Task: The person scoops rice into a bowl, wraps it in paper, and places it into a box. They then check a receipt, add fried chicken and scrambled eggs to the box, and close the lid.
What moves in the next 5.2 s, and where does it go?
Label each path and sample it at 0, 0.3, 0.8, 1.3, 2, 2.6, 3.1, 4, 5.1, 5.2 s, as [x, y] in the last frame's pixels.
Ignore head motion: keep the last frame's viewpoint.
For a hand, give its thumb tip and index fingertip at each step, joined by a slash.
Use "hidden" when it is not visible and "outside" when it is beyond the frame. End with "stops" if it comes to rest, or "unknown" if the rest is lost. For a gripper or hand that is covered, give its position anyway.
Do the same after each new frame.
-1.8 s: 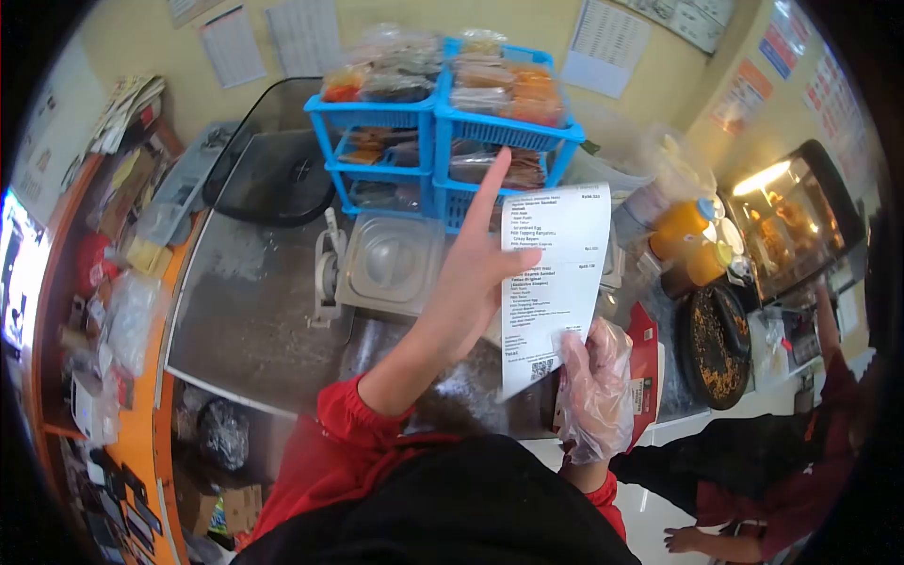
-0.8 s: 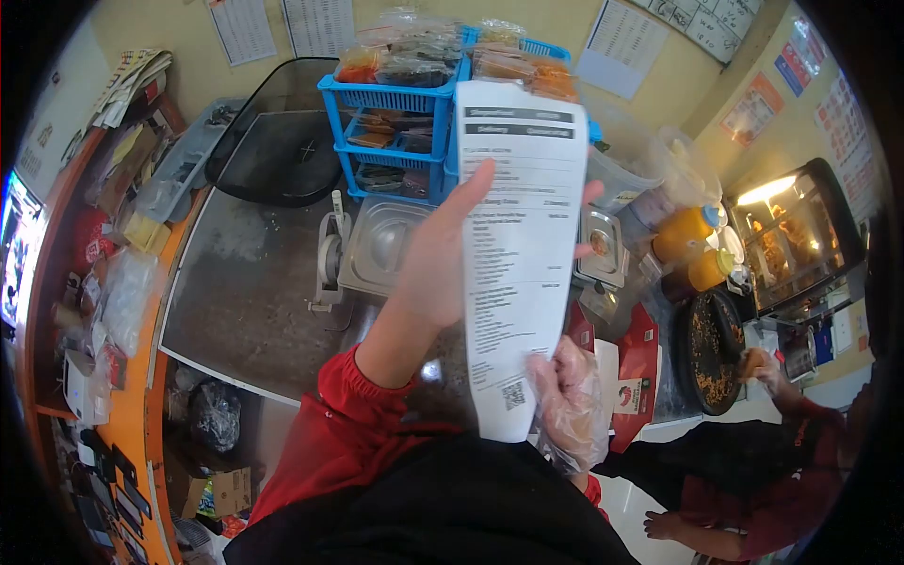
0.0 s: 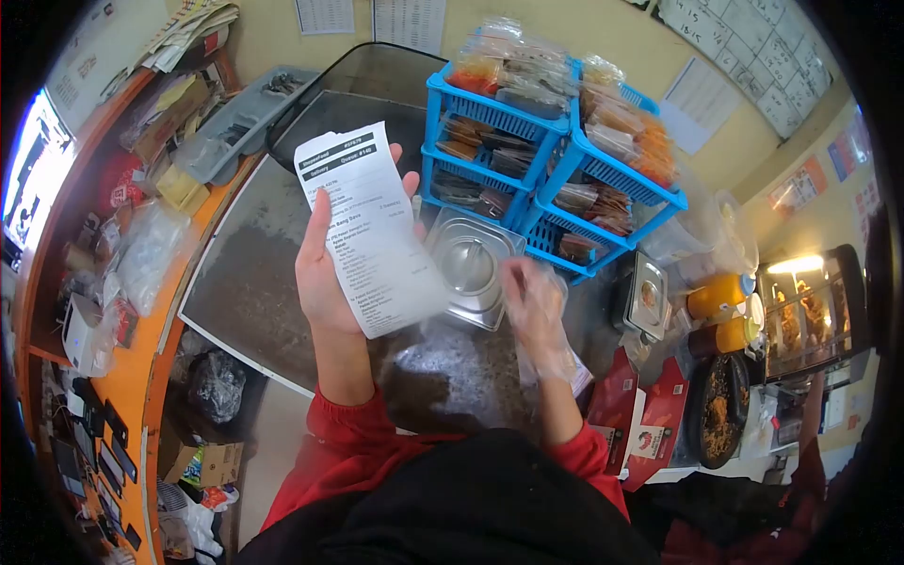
white paper receipt: [367, 233] [363, 206] [361, 191] [356, 195] [364, 199] [375, 192] [511, 237] [659, 321] [569, 285] [528, 276]
clear packet of brownish sambal: hidden hidden hidden hidden hidden [506, 218] [740, 359] [758, 448] hidden hidden
left hand: [316, 194]/[369, 147] [317, 175]/[372, 141] [320, 165]/[358, 129] [308, 167]/[359, 129] [313, 169]/[358, 133] [321, 158]/[381, 120] [447, 167]/[538, 145] [644, 243]/[703, 243] [535, 226]/[592, 199] [475, 218]/[546, 184]
right hand: [508, 274]/[512, 270] [485, 205]/[486, 206] [488, 209]/[488, 209] [491, 211]/[493, 213] [487, 212]/[491, 203] [533, 192]/[537, 191] [775, 356]/[771, 352] [782, 459]/[783, 442] [670, 432]/[671, 425] [699, 408]/[701, 401]

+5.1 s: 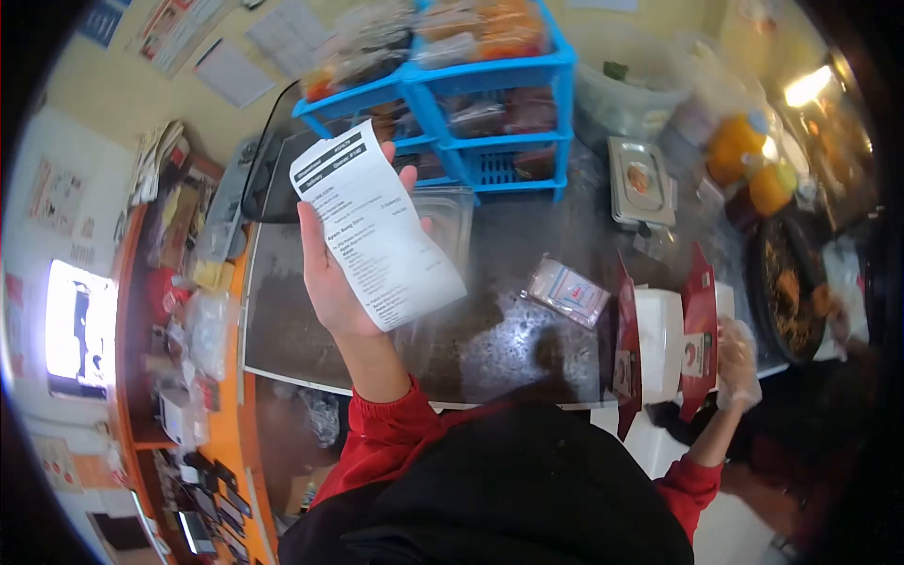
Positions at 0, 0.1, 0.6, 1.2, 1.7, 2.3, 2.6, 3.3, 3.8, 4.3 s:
white paper receipt: [376, 229] [334, 241] [288, 262] [305, 244] [344, 223] [358, 267] [351, 291] [333, 345] [551, 320] [602, 285]
orange-red sauce packet: hidden hidden [482, 30] outside [644, 188] [645, 318] stops
left hand: [296, 207]/[347, 146] [262, 227]/[304, 166] [236, 251]/[274, 196] [253, 232]/[295, 180] [288, 201]/[332, 149] [289, 235]/[333, 179] [293, 262]/[328, 217] [294, 312]/[316, 279] [565, 295]/[572, 288] [619, 286]/[614, 275]
right hand: [721, 336]/[720, 326] [738, 299]/[739, 289] [481, 59]/[481, 40] outside [648, 322]/[651, 319] [723, 363]/[729, 355] [631, 372]/[631, 361] [415, 258]/[416, 235] [655, 395]/[659, 391] [636, 375]/[635, 376]

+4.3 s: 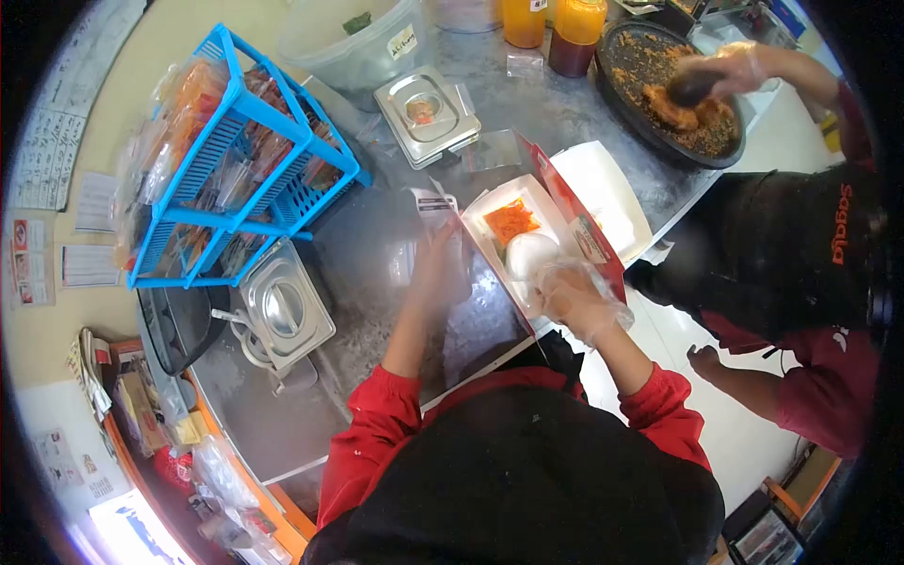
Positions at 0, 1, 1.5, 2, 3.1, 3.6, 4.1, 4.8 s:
white paper receipt: [444, 240] hidden hidden [438, 277] [286, 367] [300, 340] [292, 352] [283, 417]
red takeaway box: [596, 205] [592, 194] [590, 178] [588, 170] stops
left hand: [459, 230]/[452, 220] [436, 228]/[439, 222] [434, 230]/[439, 226] [427, 237]/[434, 229] [255, 349]/[261, 325] [274, 319]/[273, 300] [268, 334]/[264, 315] [270, 409]/[271, 389]
right hand: [543, 296]/[546, 295] [619, 256]/[606, 212] [598, 207]/[615, 157] [635, 193]/[627, 170] [653, 256]/[656, 216] [620, 265]/[623, 236] [619, 272]/[630, 229] [280, 326]/[270, 302]

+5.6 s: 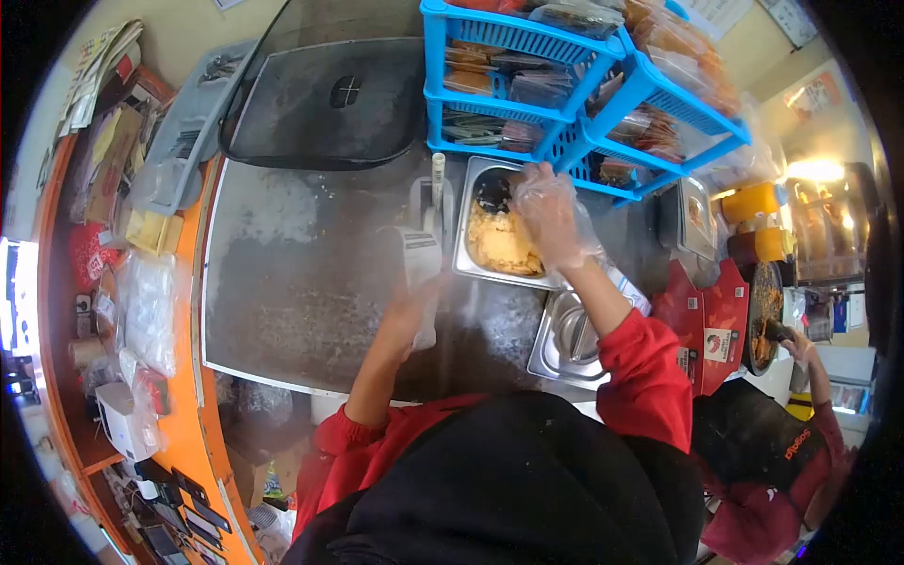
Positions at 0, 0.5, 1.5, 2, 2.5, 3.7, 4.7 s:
white paper receipt: [421, 282] [427, 278] [432, 283] [434, 283] [434, 282] [554, 316] [737, 344]
black scoop: [493, 189] [497, 236] [501, 243] [489, 250] [486, 248] [770, 361] [721, 352]
left hand: [436, 278]/[437, 260] [443, 270]/[447, 258] [451, 271]/[455, 259] [450, 272]/[454, 262] [450, 275]/[457, 266] [560, 290]/[567, 253] [755, 304]/[759, 295]
right hand: [528, 205]/[520, 187] [516, 291]/[506, 262] [523, 274]/[520, 267] [524, 240]/[519, 236] [496, 257]/[494, 251] [773, 376]/[763, 377] [711, 383]/[717, 368]

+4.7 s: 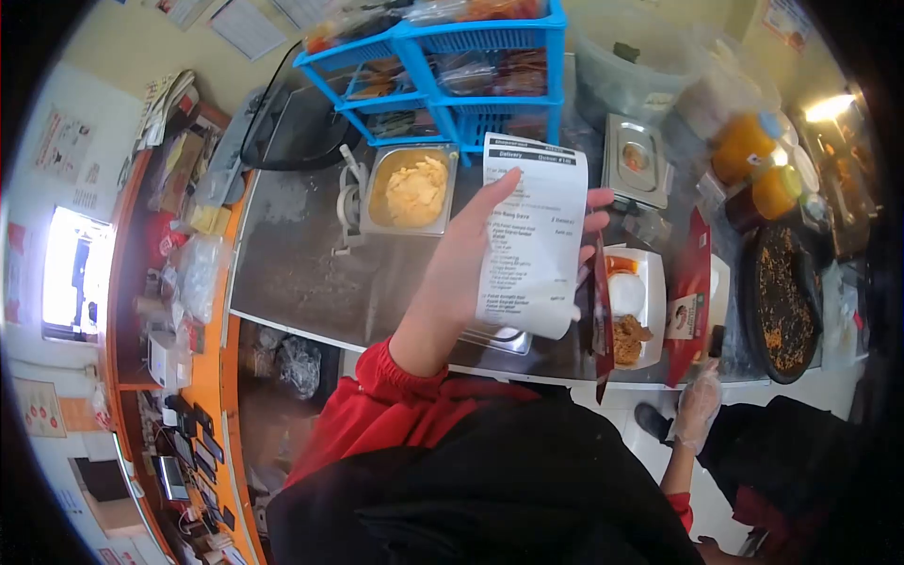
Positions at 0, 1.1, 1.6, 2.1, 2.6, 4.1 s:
white paper receipt: [531, 237] [308, 241] [338, 240] [347, 242] [340, 242] [453, 274]
black scoop: [716, 340] [387, 168] [390, 186] [394, 214] [394, 223] [632, 311]
left hand: [506, 166]/[580, 173] [291, 215]/[318, 207] [325, 215]/[350, 213] [332, 222]/[356, 223] [327, 217]/[350, 220] [453, 236]/[481, 231]
right hand: [702, 382]/[712, 364] [398, 192]/[396, 186] [402, 215]/[399, 207] [388, 215]/[397, 219] [384, 211]/[398, 221] [632, 352]/[641, 336]

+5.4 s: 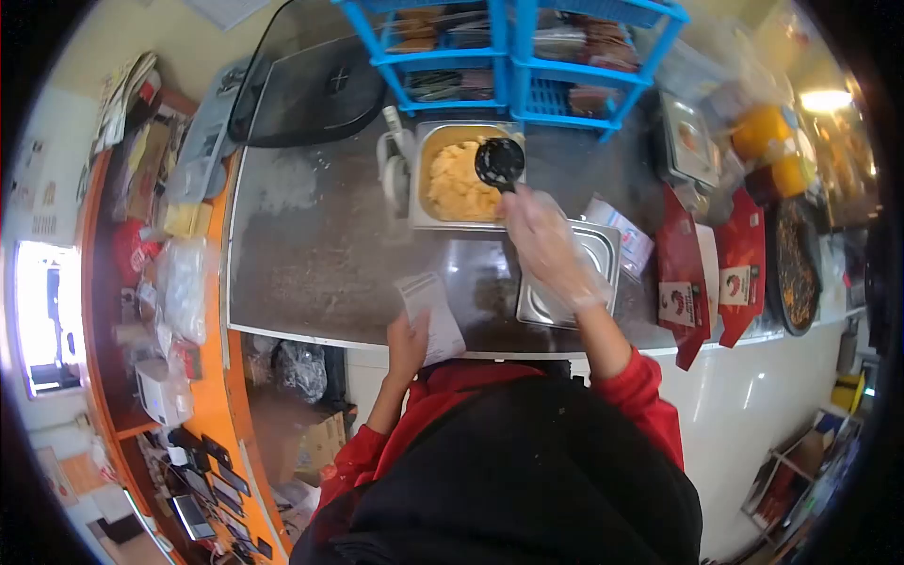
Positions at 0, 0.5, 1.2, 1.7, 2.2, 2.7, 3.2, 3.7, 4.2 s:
white paper receipt: [432, 316] [379, 286] [388, 286] stops
square steel pan lid: [571, 275] [571, 275] [571, 275] [571, 275] [570, 273] [477, 164] [484, 167] stops
red takeaway box: [685, 280] [685, 280] [685, 280] [685, 280] [685, 280] [685, 280] [685, 280] [684, 287] [672, 316]
black scoop: [499, 162] [444, 200] [444, 200] [444, 200] [444, 200] hidden hidden hidden hidden
thin white pen-like tool: [395, 127] [391, 127] [384, 319] [382, 305] [381, 290] [381, 290] hidden hidden hidden
left hand: [424, 310]/[424, 306] [360, 273]/[336, 261] [382, 340]/[329, 277] [385, 338]/[325, 277] [392, 335]/[342, 277] [415, 331]/[361, 275] [369, 307]/[345, 276] [629, 285]/[634, 260] [678, 307]/[682, 265]
right hand: [521, 218]/[524, 198] [376, 128]/[404, 115] [369, 317]/[370, 316] [370, 300]/[366, 284] [574, 278]/[591, 251] [469, 161]/[480, 142] [664, 365]/[693, 365] [684, 359]/[692, 348] [705, 362]/[732, 353]

